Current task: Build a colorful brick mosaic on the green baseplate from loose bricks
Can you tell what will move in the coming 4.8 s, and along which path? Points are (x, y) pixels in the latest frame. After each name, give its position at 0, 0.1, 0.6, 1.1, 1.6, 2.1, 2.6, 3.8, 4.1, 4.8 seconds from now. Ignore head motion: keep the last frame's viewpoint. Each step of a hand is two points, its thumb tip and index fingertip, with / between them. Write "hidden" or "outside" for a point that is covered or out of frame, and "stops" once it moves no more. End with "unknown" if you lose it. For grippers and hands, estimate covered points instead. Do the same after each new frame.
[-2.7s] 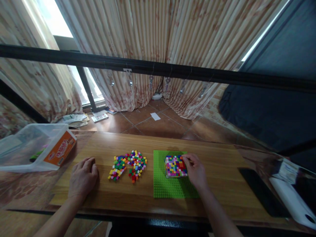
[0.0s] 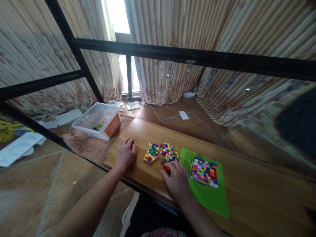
small red brick: (165, 169) (164, 167) (165, 167) (171, 167) (215, 165) (212, 166) (210, 163) hidden hidden hidden
small orange brick: hidden hidden hidden hidden (175, 170) (175, 170) (175, 170) (175, 170) (172, 170) (208, 161)
right hand: (163, 169)/(164, 168) (165, 168)/(165, 169) (164, 167)/(166, 169) (172, 167)/(170, 167) (220, 168)/(213, 164) (213, 165)/(208, 166) (212, 165)/(209, 163) (186, 170)/(182, 170) (175, 171)/(172, 174) (210, 162)/(203, 162)

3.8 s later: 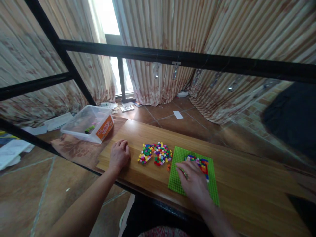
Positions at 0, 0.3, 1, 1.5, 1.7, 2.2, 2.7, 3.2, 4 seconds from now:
small orange brick: (169, 169) (166, 169) (199, 157) (199, 156) (199, 157) hidden hidden hidden hidden
right hand: (179, 168)/(175, 168) (169, 170)/(166, 172) (201, 159)/(195, 158) (201, 158)/(196, 155) (201, 158)/(196, 154) (200, 157)/(197, 153) (199, 158)/(197, 154) (203, 154)/(199, 155) (171, 165)/(169, 165)

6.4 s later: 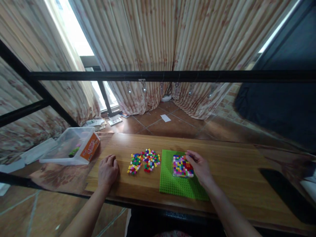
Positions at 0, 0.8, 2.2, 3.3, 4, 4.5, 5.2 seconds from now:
small red brick: hidden hidden (173, 158) (203, 185) (192, 161) (190, 159) (190, 158)
small red-orange brick: hidden hidden (155, 173) (155, 173) (149, 168) (164, 163) (188, 156)
left hand: (115, 159)/(116, 156) (147, 172)/(149, 170) (174, 161)/(175, 159) (203, 186)/(200, 189) (149, 172)/(149, 175) (176, 167)/(178, 160) (186, 169)/(191, 159)
right hand: (187, 155)/(187, 151) (206, 164)/(204, 164) (206, 164)/(202, 165) (205, 187)/(200, 188) (194, 163)/(192, 162) (191, 160)/(191, 159) (192, 161)/(192, 161)

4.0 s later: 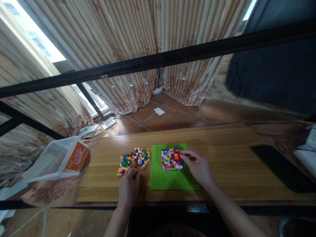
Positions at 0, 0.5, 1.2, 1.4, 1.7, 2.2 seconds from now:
small red-orange brick: (135, 169) (150, 162) (172, 150) hidden hidden hidden
left hand: (139, 172)/(139, 176) (162, 164)/(164, 156) (175, 163)/(179, 152) (166, 168)/(168, 157) (133, 179)/(135, 175) (134, 176)/(136, 176)
right hand: (181, 155)/(180, 154) (177, 153)/(179, 151) (179, 153)/(180, 153) (188, 156)/(189, 156) (198, 163)/(199, 162) (195, 164)/(196, 163)

